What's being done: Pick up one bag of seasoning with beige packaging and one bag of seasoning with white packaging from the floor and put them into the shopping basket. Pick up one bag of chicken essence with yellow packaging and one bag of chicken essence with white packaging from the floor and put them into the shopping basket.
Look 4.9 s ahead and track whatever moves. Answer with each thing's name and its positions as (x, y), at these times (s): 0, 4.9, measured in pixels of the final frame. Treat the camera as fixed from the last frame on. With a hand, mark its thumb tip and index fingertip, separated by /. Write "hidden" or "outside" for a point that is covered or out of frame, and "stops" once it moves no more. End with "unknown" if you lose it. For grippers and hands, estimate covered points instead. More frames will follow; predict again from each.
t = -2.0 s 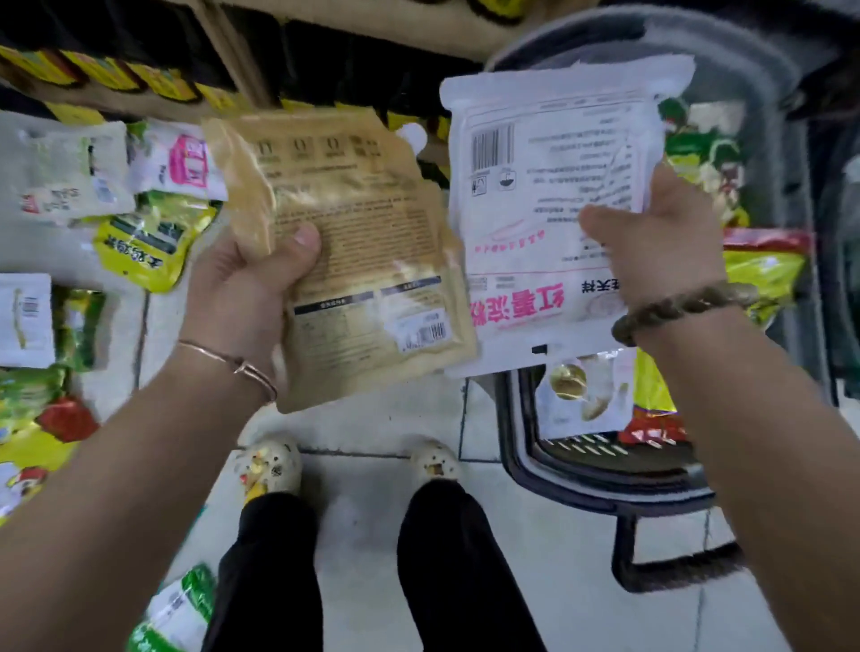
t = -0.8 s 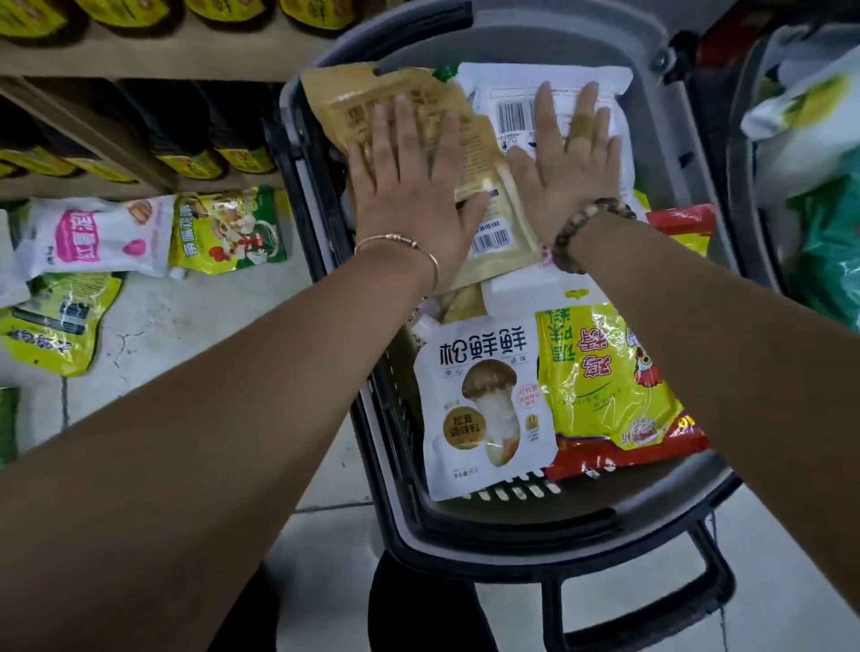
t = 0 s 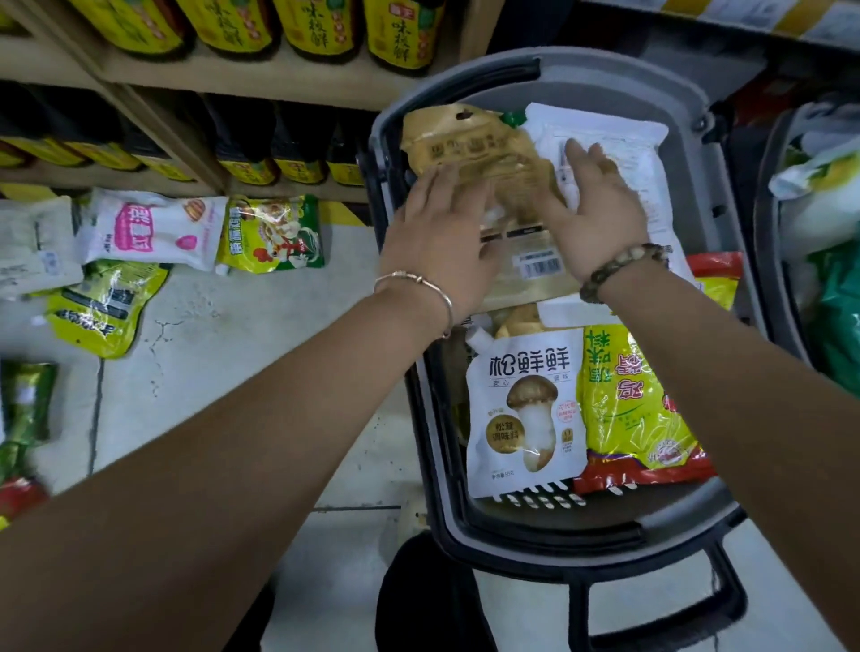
white and pink sweet potato starch bag: (155, 230) outside
yellow and green chicken essence spout pouch: (273, 233) (71, 329)
left hand: (491, 231)/(482, 162) (58, 330)/(65, 327)
right hand: (530, 184)/(568, 137) (48, 295)/(60, 289)

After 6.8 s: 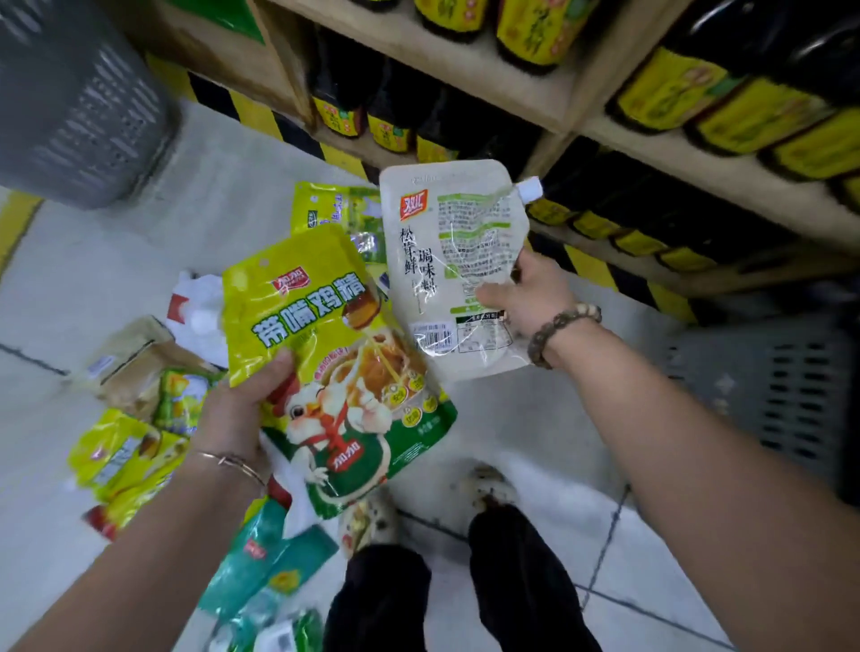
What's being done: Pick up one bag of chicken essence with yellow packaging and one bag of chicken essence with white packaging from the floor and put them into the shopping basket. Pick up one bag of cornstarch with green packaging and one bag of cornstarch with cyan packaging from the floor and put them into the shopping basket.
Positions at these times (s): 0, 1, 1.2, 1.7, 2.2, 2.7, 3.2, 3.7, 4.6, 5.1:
white and pink sweet potato starch bag: (289, 477) outside outside outside stops
yellow and green chicken essence spout pouch: (336, 370) outside outside outside outside outside stops
white seasoning spout pouch with green print: (454, 269) outside outside outside outside outside stops
green and white cornstarch bag: (282, 635) (282, 635) (282, 635) (282, 635) (282, 635) (282, 635) (282, 635) (282, 635) outside outside
teal cornstarch bag: (266, 565) (266, 565) (266, 565) (266, 565) (266, 565) (266, 565) (266, 565) (266, 565) (267, 577) (249, 589)
left hand: (296, 352)/(299, 347) outside outside outside outside (680, 557)/(660, 500) (225, 638)/(188, 602) outside outside outside
right hand: (472, 285)/(472, 254) outside outside outside outside (805, 547)/(816, 454) (273, 566)/(263, 483) (208, 587)/(193, 556) (236, 572)/(232, 557) (231, 605)/(218, 595)

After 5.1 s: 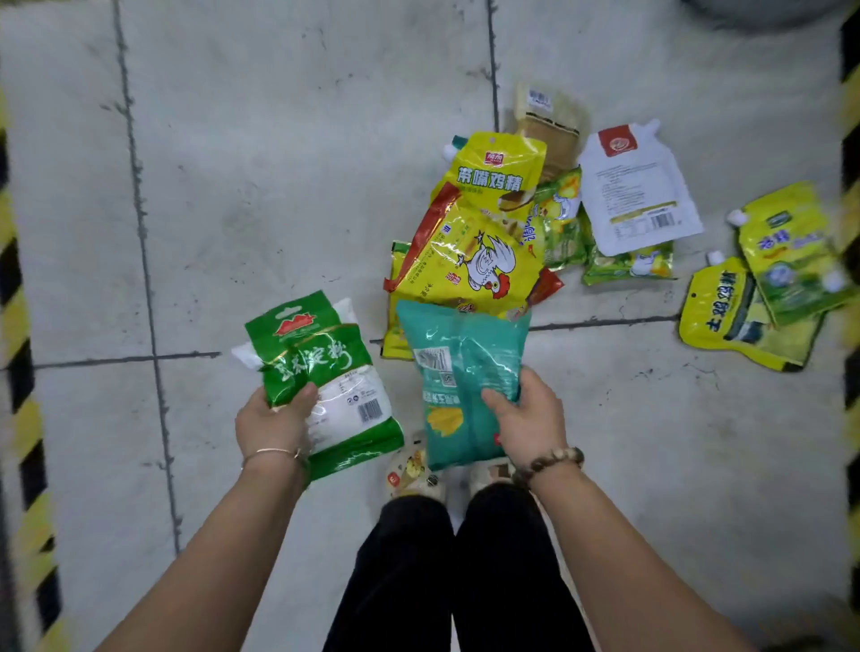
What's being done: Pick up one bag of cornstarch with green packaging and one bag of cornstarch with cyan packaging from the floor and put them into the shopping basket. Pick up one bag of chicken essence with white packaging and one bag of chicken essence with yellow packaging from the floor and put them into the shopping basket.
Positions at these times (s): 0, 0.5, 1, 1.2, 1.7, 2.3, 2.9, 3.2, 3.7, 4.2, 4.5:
green and white cornstarch bag: (322, 387) (595, 427) outside outside outside outside outside outside outside hidden hidden
teal cornstarch bag: (464, 383) (742, 502) outside outside outside outside outside outside outside hidden hidden
left hand: (314, 384)/(302, 373) (598, 437)/(596, 409) outside outside outside outside outside outside outside outside (760, 270)/(766, 237)
right hand: (482, 388)/(481, 369) (804, 551)/(850, 568) outside outside outside outside outside outside outside outside outside

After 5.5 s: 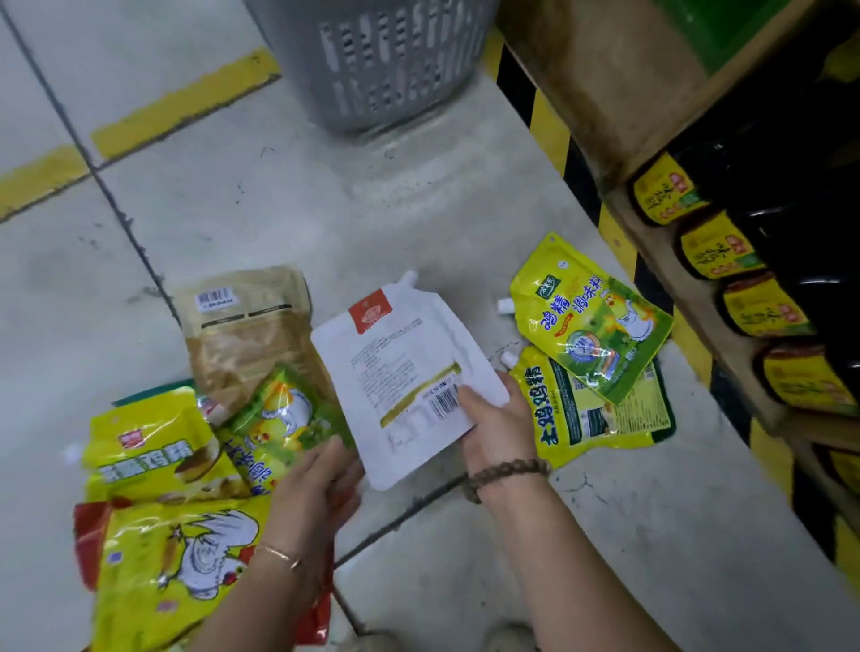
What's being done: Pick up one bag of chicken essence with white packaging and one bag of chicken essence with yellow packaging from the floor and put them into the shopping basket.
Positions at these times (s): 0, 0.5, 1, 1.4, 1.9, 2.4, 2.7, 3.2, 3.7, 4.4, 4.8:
white spout pouch with red logo: (407, 380) (192, 592) outside outside (190, 616) (288, 623) hidden hidden hidden hidden hidden
yellow chicken essence bag with red edges: (195, 567) (195, 567) (257, 540) (288, 531) (360, 494) (699, 600) outside hidden hidden hidden hidden
right hand: (452, 388)/(463, 369) (297, 534)/(299, 500) (253, 532)/(264, 522) (343, 520)/(330, 483) (417, 414)/(403, 433) (780, 478)/(801, 612) outside unknown

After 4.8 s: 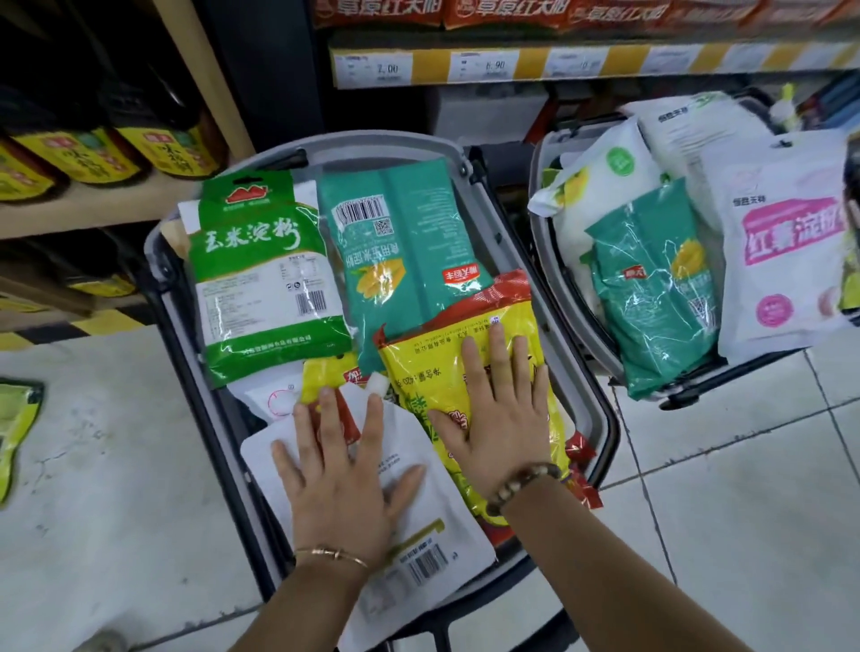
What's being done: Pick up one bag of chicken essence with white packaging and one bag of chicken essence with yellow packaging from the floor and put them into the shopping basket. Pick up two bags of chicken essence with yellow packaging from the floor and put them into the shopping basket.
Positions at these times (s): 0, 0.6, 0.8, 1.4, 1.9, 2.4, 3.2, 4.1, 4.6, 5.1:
white spout pouch with red logo: (370, 511) (237, 558) (237, 558) hidden hidden hidden hidden hidden hidden hidden
yellow chicken essence bag with red edges: (477, 403) (467, 421) (467, 421) hidden hidden hidden hidden hidden hidden hidden
left hand: (412, 445)/(366, 392) (250, 464)/(222, 421) (43, 512)/(37, 450) outside outside outside outside outside outside outside
right hand: (435, 401)/(474, 334) (288, 425)/(313, 350) (128, 465)/(162, 380) outside outside outside outside outside outside outside

